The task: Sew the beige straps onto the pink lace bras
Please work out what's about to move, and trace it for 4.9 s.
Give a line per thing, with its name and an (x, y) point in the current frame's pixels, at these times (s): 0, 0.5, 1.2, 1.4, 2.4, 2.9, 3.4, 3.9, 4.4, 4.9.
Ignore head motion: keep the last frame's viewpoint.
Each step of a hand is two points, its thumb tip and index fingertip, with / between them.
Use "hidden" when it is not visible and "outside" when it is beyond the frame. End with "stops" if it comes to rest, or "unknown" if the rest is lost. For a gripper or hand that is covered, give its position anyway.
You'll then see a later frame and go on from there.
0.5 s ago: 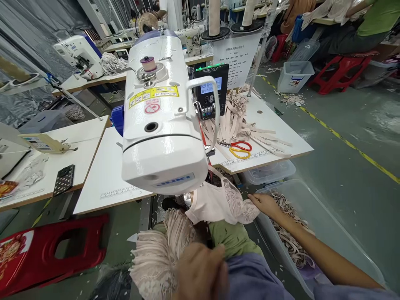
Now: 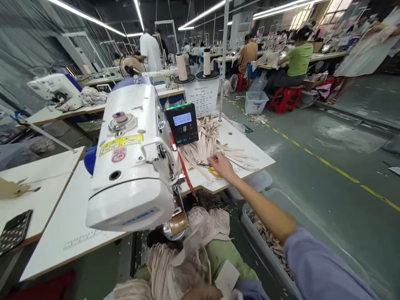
pink lace bra: hidden hidden (195, 288) (199, 281) (195, 259) (195, 258) (194, 257) (196, 252) (195, 244) (195, 240)
beige strap: (206, 165) (207, 171) (199, 234) (195, 236) (185, 228) hidden hidden hidden hidden hidden
right hand: (205, 162)/(209, 166) (203, 169)/(206, 173) (197, 255)/(196, 253) (189, 254)/(186, 254) unknown

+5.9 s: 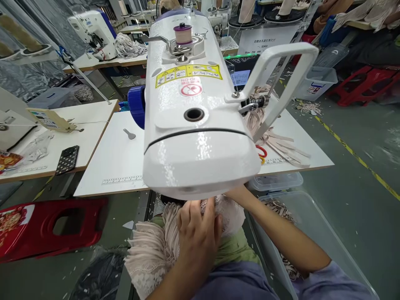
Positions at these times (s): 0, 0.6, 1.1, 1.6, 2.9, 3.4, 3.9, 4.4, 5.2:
pink lace bra: (226, 213) (228, 214) (211, 217) (211, 216) (207, 286) (230, 263) (203, 244) (206, 243) (204, 239)
beige strap: hidden hidden hidden hidden (172, 296) (155, 233) (202, 218) (231, 259) (233, 262)
left hand: (215, 212)/(212, 195) (212, 212)/(210, 195) (189, 198)/(191, 189) (190, 202)/(188, 196) unknown

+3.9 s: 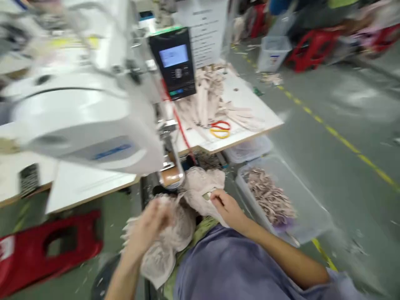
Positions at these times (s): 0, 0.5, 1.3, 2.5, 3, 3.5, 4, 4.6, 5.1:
pink lace bra: (184, 218) (184, 216) (181, 213) hidden hidden (171, 209) (169, 205) (174, 205) (175, 203)
beige strap: (180, 198) (206, 221) (207, 222) hidden hidden hidden (184, 198) (190, 203) (192, 202)
left hand: (179, 207)/(180, 212) (186, 220)/(187, 213) (183, 220)/(188, 225) unknown
right hand: (212, 198)/(208, 200) (186, 211)/(184, 215) (184, 217)/(184, 214) unknown

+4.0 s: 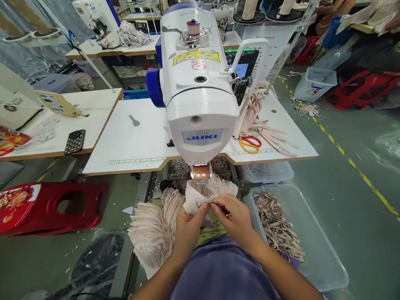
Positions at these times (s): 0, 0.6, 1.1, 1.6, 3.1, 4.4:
pink lace bra: (196, 202) (199, 204) (200, 202) (201, 201) (199, 201) (190, 184)
beige strap: (211, 200) (215, 206) (217, 207) (216, 205) (222, 187) hidden
left hand: (209, 202)/(209, 199) (211, 213)/(210, 222) (211, 209)/(211, 209) (211, 209)/(216, 209) (165, 206)/(185, 183) (198, 192)/(205, 176)
right hand: (214, 202)/(210, 204) (216, 211)/(215, 213) (214, 211)/(215, 215) (219, 209)/(221, 208) (211, 191)/(207, 191) (208, 172)/(204, 174)

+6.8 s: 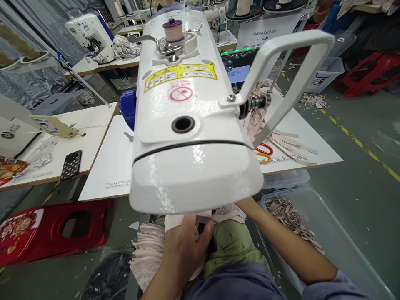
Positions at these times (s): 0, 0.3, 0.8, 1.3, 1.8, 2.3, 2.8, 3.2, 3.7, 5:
pink lace bra: (209, 216) (200, 211) (232, 224) (219, 230) (218, 226) (222, 222) (219, 224) (218, 223) (216, 228) (222, 229)
red and yellow scissors: (262, 152) (262, 152) (262, 152) (262, 152) (262, 152) (261, 153) (248, 197) (233, 248) (239, 258) hidden
left hand: (206, 222)/(199, 203) (207, 221)/(192, 196) (235, 271)/(242, 243) (210, 226)/(209, 240) (211, 228)/(215, 241) (212, 226)/(207, 241) (206, 223)/(206, 233) (211, 228)/(210, 237) (206, 226)/(206, 237) (216, 235)/(219, 238)
right hand: (213, 176)/(210, 163) (219, 186)/(218, 180) (229, 233)/(231, 241) (218, 224)/(212, 215) (214, 229)/(215, 224) (245, 166)/(242, 161) unknown

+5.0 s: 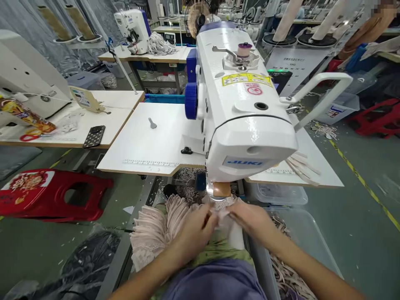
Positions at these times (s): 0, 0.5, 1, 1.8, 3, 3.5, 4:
pink lace bra: (222, 217) (227, 222) (222, 225) (206, 200) stops
beige strap: hidden (244, 205) (242, 194) hidden hidden hidden hidden
left hand: (217, 219)/(218, 223) (200, 278)/(216, 212) (223, 283)/(203, 214) (217, 215)/(216, 193) (212, 214)/(213, 193) (209, 217)/(211, 194) (214, 215)/(213, 193)

